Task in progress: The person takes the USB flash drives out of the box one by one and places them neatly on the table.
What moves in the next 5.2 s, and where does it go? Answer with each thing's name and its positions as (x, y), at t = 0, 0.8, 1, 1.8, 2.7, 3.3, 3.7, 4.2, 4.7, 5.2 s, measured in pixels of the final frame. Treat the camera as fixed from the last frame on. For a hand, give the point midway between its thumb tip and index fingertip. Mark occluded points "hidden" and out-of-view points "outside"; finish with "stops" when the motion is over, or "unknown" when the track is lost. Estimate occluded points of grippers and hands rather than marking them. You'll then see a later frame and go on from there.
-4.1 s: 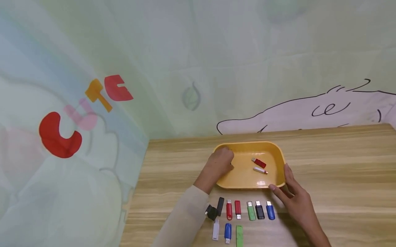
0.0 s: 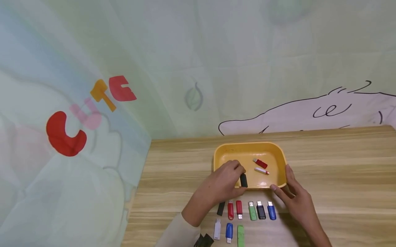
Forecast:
black USB flash drive: (243, 180) (246, 189) (247, 193) (250, 204) (251, 213) (253, 219) (253, 225) (254, 231) (255, 235) (255, 238)
left hand: (237, 181) (239, 190) (240, 194) (244, 204) (245, 213) (246, 218) (245, 225) (249, 231) (250, 235) (250, 236)

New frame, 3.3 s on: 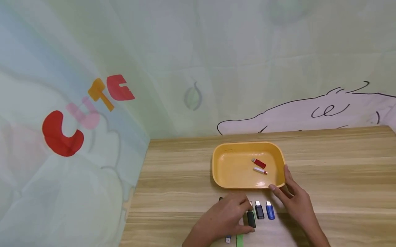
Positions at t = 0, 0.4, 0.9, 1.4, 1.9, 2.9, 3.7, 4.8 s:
black USB flash drive: (251, 219) (251, 225) (253, 231) (254, 235) stops
left hand: (244, 218) (244, 225) (247, 231) (249, 235) stops

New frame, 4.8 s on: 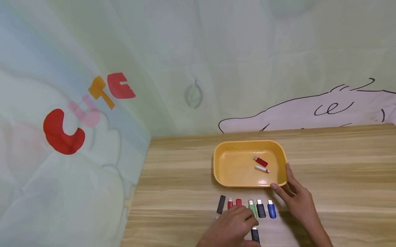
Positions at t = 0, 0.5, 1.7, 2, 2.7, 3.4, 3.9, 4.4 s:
left hand: (251, 234) (249, 224) (249, 188) (248, 182) (251, 169) (252, 164) (253, 162) (254, 160)

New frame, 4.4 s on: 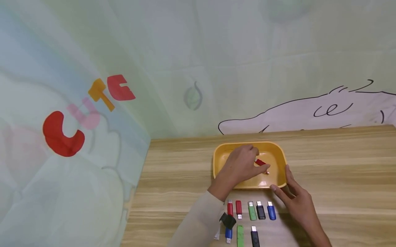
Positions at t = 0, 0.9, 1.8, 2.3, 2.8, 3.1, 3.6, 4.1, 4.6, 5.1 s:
dark red USB flash drive: (260, 162) (260, 162) (260, 162) (263, 163) (264, 164) (264, 163) (264, 163) (264, 164) (264, 167) (265, 172)
left hand: (254, 161) (254, 161) (253, 164) (254, 165) (254, 164) (254, 165) (256, 163) (258, 164) (257, 168) (261, 174)

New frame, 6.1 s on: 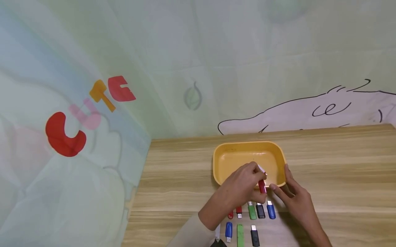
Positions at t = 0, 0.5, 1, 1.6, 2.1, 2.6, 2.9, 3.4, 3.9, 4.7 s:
dark red USB flash drive: (262, 186) (261, 193) (261, 203) (262, 215) (264, 223) (265, 230) (264, 232) (265, 235) stops
left hand: (257, 185) (256, 192) (257, 203) (258, 215) (261, 220) (262, 226) (261, 228) (262, 233) stops

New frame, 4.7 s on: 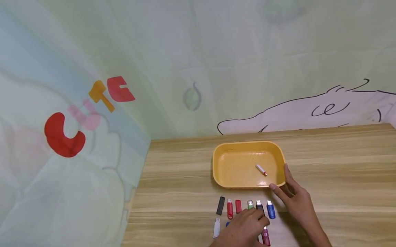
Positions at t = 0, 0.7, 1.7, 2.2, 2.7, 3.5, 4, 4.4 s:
left hand: (261, 233) (257, 217) (249, 182) (248, 176) (248, 171) (254, 171) stops

